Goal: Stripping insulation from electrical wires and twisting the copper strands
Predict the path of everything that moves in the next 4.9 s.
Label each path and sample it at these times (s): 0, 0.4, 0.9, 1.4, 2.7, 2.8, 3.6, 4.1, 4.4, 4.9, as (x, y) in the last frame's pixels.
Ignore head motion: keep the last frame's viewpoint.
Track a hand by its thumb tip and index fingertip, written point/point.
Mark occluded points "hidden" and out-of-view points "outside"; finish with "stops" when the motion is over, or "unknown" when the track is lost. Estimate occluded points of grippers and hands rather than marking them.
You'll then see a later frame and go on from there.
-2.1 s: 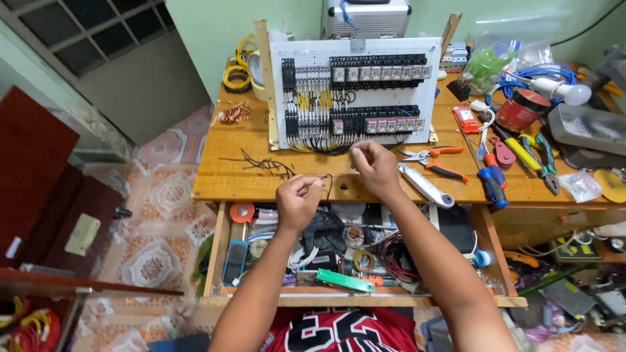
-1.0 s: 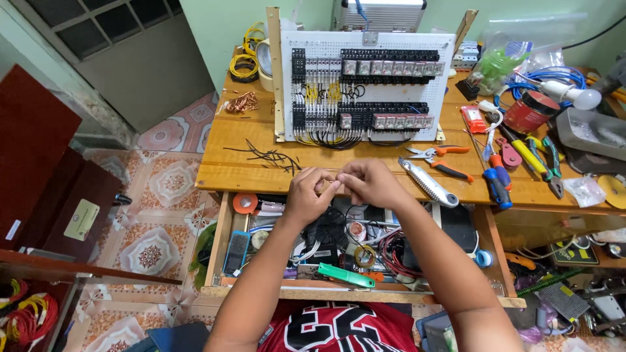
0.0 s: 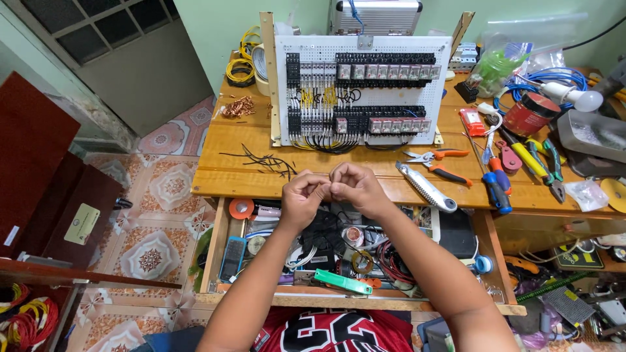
thin black electrical wire: (331, 196) (329, 193) (317, 183) (319, 185) (346, 203) (347, 203) (333, 180) stops
left hand: (330, 183)/(329, 185) (328, 176)/(329, 179) (304, 168)/(304, 172) (311, 172)/(310, 166) (323, 176)/(325, 170) (325, 177)/(326, 173) (331, 182)/(330, 178) (330, 179)/(329, 176) (327, 181)/(332, 179) (332, 185)/(338, 177)
right hand: (330, 186)/(334, 184) (327, 178)/(333, 181) (314, 196)/(322, 199) (316, 160)/(320, 152) (341, 172)/(337, 175) (343, 169)/(341, 175) (333, 177)/(330, 173) (328, 185)/(327, 174) (334, 181)/(332, 174) (337, 178)/(334, 178)

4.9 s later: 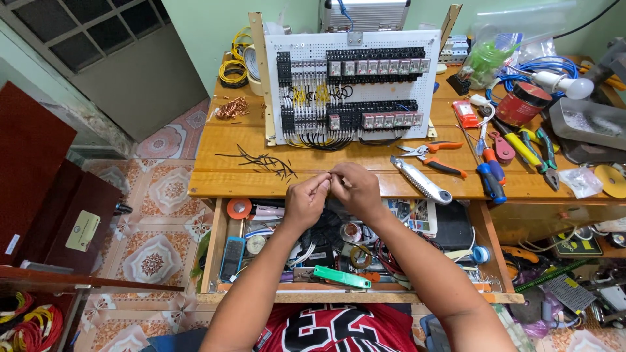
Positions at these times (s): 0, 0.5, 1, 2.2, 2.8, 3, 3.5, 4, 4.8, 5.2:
thin black electrical wire: (330, 178) (332, 179) (322, 181) (329, 178) (334, 192) (330, 194) (330, 188) (331, 203) (326, 185) (319, 176)
left hand: (326, 181)/(332, 174) (327, 182)/(336, 176) (323, 183)/(325, 181) (323, 176)/(328, 173) (332, 197)/(333, 197) (328, 191)/(330, 190) (325, 179)/(325, 181) (324, 184)/(314, 183) (325, 178)/(320, 180) (315, 171)/(311, 168)
right hand: (332, 174)/(328, 174) (335, 173)/(331, 172) (323, 185)/(322, 182) (333, 162)/(331, 162) (282, 169)/(284, 167) (280, 166)/(280, 165) (330, 180)/(331, 186) (327, 197)/(319, 177) (328, 180)/(333, 182) (327, 172)/(331, 171)

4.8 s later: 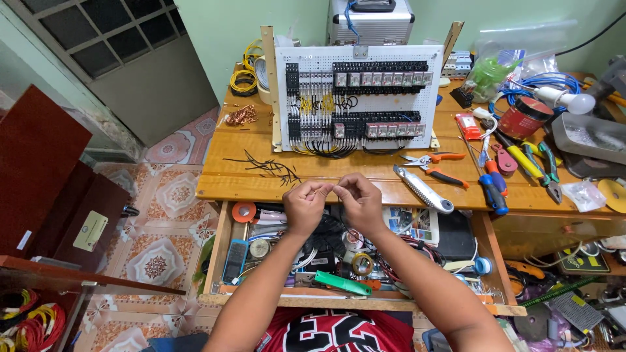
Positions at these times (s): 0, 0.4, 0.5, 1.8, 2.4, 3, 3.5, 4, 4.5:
thin black electrical wire: (334, 192) (327, 183) (329, 183) (330, 174) (345, 162) (343, 206) (351, 185) (349, 185) (344, 187)
left hand: (332, 184)/(327, 187) (322, 178)/(319, 175) (321, 179)/(319, 174) (323, 173)/(328, 171) (339, 169)/(345, 163) (342, 182)/(348, 177) (346, 183)/(355, 180) (353, 183)/(352, 180) (343, 183)/(345, 180)
right hand: (335, 187)/(341, 189) (335, 179)/(338, 178) (337, 173)/(342, 171) (331, 169)/(338, 170) (351, 154)/(357, 152) (349, 177)/(344, 172) (354, 177)/(347, 177) (354, 178)/(353, 171) (343, 183)/(340, 182)

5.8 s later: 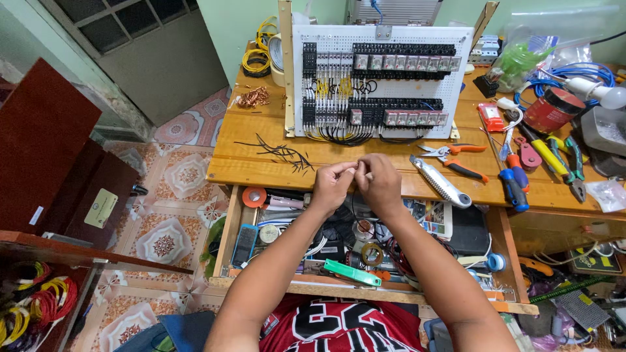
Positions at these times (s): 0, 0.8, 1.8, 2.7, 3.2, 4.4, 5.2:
thin black electrical wire: (353, 200) (354, 199) (367, 179) (376, 193) (368, 197) (363, 178) (348, 188)
left hand: (354, 170)/(361, 161) (355, 172)/(362, 161) (367, 184)/(369, 185) (368, 182)/(365, 182) (370, 186)/(360, 185) (355, 171)/(356, 166) (339, 158)/(336, 163)
right hand: (363, 163)/(360, 163) (363, 161)/(362, 159) (322, 155)/(322, 151) (374, 177)/(362, 173) (373, 192)/(369, 184) (377, 141)/(379, 140) (322, 147)/(313, 146)

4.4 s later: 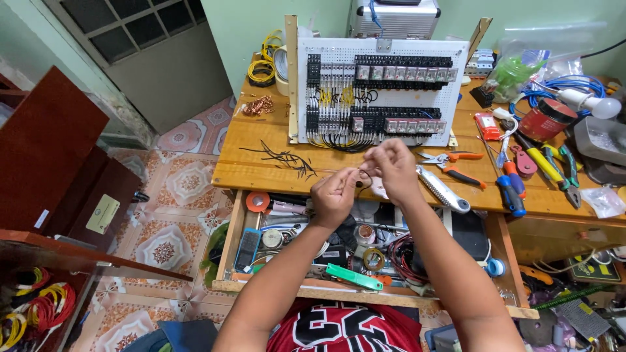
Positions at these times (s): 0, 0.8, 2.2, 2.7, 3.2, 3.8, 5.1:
thin black electrical wire: (364, 182) (349, 191) (357, 173) (350, 197) (352, 193) (350, 200) (353, 182)
left hand: (356, 174)/(357, 170) (341, 162)/(338, 167) (353, 173)/(356, 169) (353, 172)/(358, 168) (353, 174)/(362, 169) (348, 170)/(356, 165) (357, 174)/(357, 182)
right hand: (377, 147)/(380, 146) (324, 151)/(316, 150) (362, 165)/(368, 162) (354, 171)/(352, 162) (362, 165)/(357, 166) (360, 157)/(351, 160) (355, 174)/(353, 174)

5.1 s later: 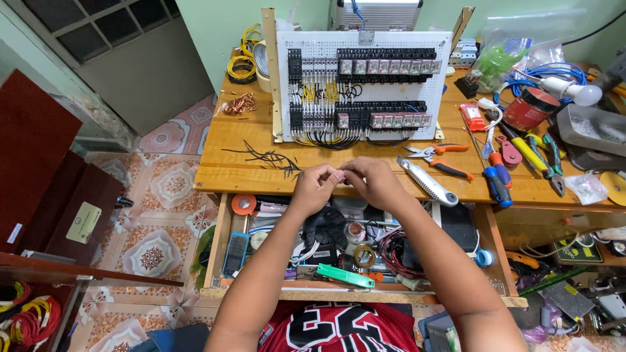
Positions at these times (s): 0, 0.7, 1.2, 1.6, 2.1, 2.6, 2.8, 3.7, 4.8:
thin black electrical wire: (340, 180) (334, 187) (335, 187) (335, 189) (330, 177) (340, 175) (335, 192) (339, 198) (343, 205)
left hand: (344, 172)/(344, 179) (332, 170)/(339, 173) (333, 168)/(343, 166) (335, 165)/(345, 160) (332, 160)/(338, 158) (339, 170)/(346, 169) (338, 176)/(343, 168) (336, 171)/(346, 163) (348, 170)/(356, 167)
right hand: (342, 172)/(340, 171) (335, 168)/(339, 165) (337, 167)/(338, 165) (342, 158)/(337, 162) (332, 160)/(329, 158) (341, 166)/(339, 162) (339, 171)/(339, 165) (348, 157)/(344, 160) (352, 156)/(346, 160)

